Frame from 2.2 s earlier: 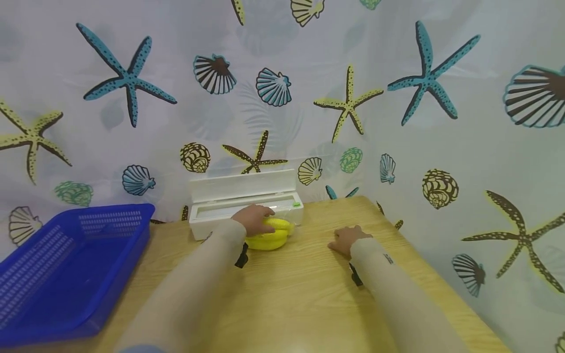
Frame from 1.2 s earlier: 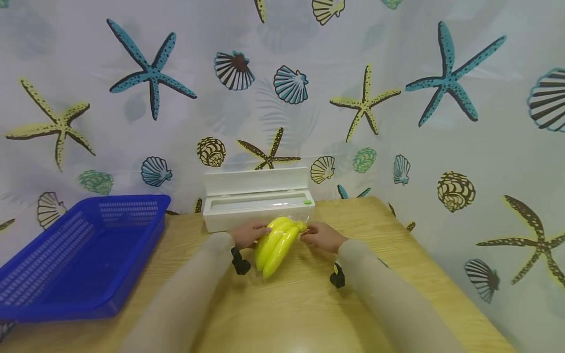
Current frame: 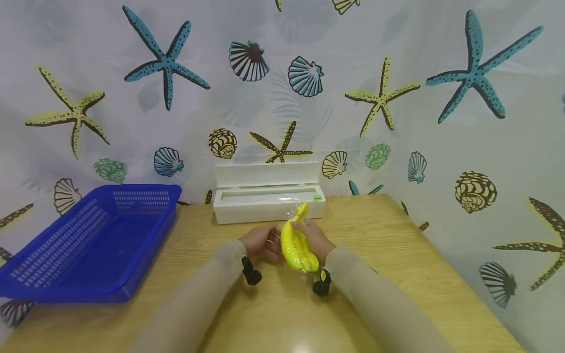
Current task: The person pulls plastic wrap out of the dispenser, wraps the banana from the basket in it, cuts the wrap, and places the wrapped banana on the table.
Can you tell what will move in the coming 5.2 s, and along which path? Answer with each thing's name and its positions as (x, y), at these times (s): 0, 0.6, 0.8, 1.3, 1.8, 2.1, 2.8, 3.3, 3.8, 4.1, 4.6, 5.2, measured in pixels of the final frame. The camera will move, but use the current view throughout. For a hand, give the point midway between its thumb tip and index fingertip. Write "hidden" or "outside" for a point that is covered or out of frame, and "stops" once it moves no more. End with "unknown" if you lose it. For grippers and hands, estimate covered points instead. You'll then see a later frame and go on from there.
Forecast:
bunch of yellow bananas in plastic wrap: (296, 244) (282, 244) (279, 241) (282, 240) (282, 242) (279, 238) (273, 246) (274, 246) (274, 231) (260, 215) (257, 214) (263, 219)
left hand: (287, 231) (280, 233) (278, 229) (280, 229) (281, 228) (277, 225) (271, 201) (262, 197) (273, 224) (260, 210) (256, 209) (260, 212)
right hand: (297, 219) (288, 214) (300, 193) (295, 196) (293, 204) (288, 204) (275, 218) (275, 218) (281, 201) (282, 211) (280, 224) (278, 213)

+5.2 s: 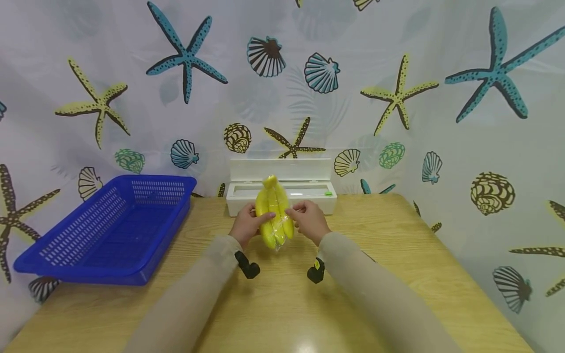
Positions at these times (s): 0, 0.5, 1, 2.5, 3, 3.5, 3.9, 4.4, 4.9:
bunch of yellow bananas in plastic wrap: (275, 214) (272, 210) (274, 209) (264, 201) (263, 201) (263, 203) (268, 206) (270, 206) (275, 209)
left hand: (273, 206) (270, 202) (270, 200) (259, 196) (259, 198) (261, 200) (266, 202) (267, 202) (274, 204)
right hand: (290, 208) (295, 205) (295, 206) (286, 223) (287, 215) (276, 227) (278, 228) (284, 209) (288, 204)

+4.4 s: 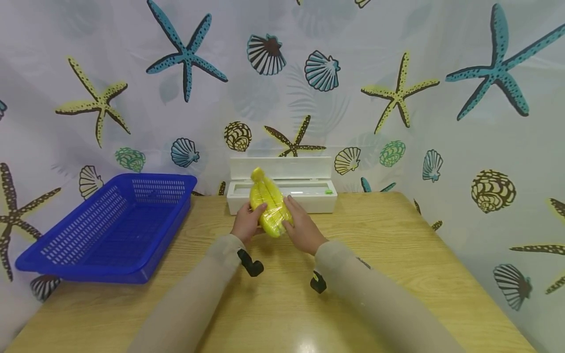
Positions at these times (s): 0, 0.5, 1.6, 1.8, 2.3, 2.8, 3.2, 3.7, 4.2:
bunch of yellow bananas in plastic wrap: (270, 205) (276, 208) (273, 229) (274, 230) (279, 219) (281, 216) (281, 218) (277, 220) (273, 221)
left hand: (267, 200) (274, 203) (263, 184) (262, 187) (259, 193) (264, 195) (265, 198) (264, 196) (264, 192)
right hand: (285, 208) (288, 203) (279, 222) (280, 222) (288, 212) (292, 208) (291, 208) (288, 211) (285, 212)

